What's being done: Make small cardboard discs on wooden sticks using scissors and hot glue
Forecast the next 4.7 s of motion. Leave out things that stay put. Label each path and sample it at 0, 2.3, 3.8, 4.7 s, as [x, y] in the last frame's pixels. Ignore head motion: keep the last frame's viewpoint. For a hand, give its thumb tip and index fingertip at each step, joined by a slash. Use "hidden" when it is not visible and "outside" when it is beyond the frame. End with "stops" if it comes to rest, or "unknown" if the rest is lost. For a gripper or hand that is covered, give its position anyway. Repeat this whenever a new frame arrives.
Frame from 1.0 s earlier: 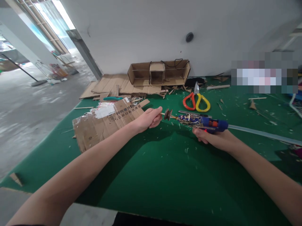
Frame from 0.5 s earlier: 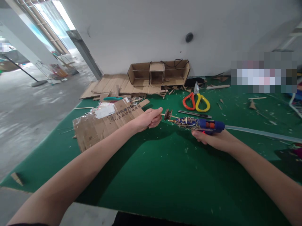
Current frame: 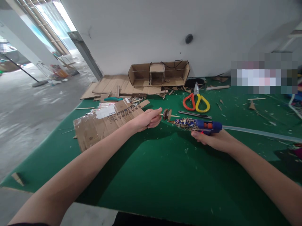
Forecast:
blue hot glue gun: [199, 125] [203, 121] [188, 129] [188, 131]
left hand: [162, 108]/[151, 122] [164, 108]/[155, 122] [165, 107]/[164, 119] [164, 109]/[165, 117]
right hand: [189, 134]/[194, 138] [190, 128]/[193, 131] [194, 134]/[193, 135] [194, 135]/[194, 135]

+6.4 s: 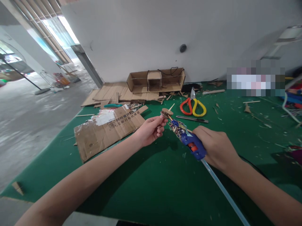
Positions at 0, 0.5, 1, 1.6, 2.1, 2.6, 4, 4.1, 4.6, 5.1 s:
left hand: [165, 115]/[165, 122] [166, 121]/[167, 121] [165, 118]/[165, 120] [164, 118]/[166, 121] [164, 117]/[164, 122] [167, 120]/[166, 123] stops

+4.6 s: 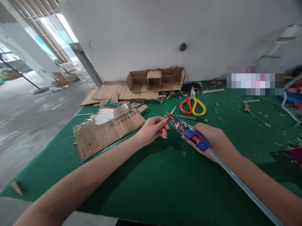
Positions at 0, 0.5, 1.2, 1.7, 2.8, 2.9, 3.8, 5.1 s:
right hand: [191, 139]/[192, 137] [186, 137]/[194, 138] [185, 138]/[193, 138] [185, 136]/[196, 139] [187, 139]/[193, 138] stops

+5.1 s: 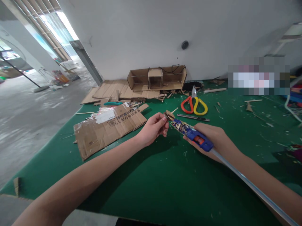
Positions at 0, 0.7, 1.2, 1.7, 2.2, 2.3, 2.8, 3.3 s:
left hand: [168, 117]/[165, 121] [166, 115]/[168, 122] [171, 119]/[169, 125] [168, 116]/[169, 124] [164, 114]/[167, 122] [163, 114]/[165, 122] [162, 113]/[162, 122] [164, 114]/[166, 123]
right hand: [189, 140]/[193, 137] [190, 139]/[192, 135] [189, 139]/[193, 136] [191, 141]/[194, 138] [191, 140]/[194, 137] [190, 140]/[193, 136] [191, 136]/[195, 134] [195, 138]/[194, 136]

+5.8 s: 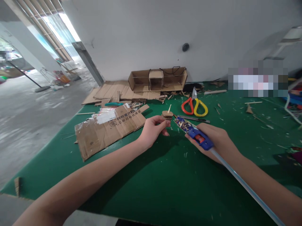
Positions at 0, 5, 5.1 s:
blue hot glue gun: [195, 134] hidden [198, 127]
left hand: [171, 121]/[168, 124] [164, 114]/[166, 118] [163, 113]/[166, 117]

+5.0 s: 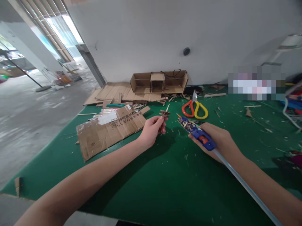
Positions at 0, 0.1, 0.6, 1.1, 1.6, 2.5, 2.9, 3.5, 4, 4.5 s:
blue hot glue gun: hidden [199, 129] [223, 116] [193, 138] [190, 138] [190, 139] [190, 139] [216, 114] [226, 116] [230, 118]
left hand: [165, 116]/[168, 120] [165, 116]/[167, 120] [166, 116]/[166, 121] [167, 116]/[164, 124] [167, 117]/[165, 124] [168, 119]/[165, 124] [167, 118]/[165, 124] [166, 116]/[163, 121] [168, 118]/[166, 118] [171, 121]/[167, 122]

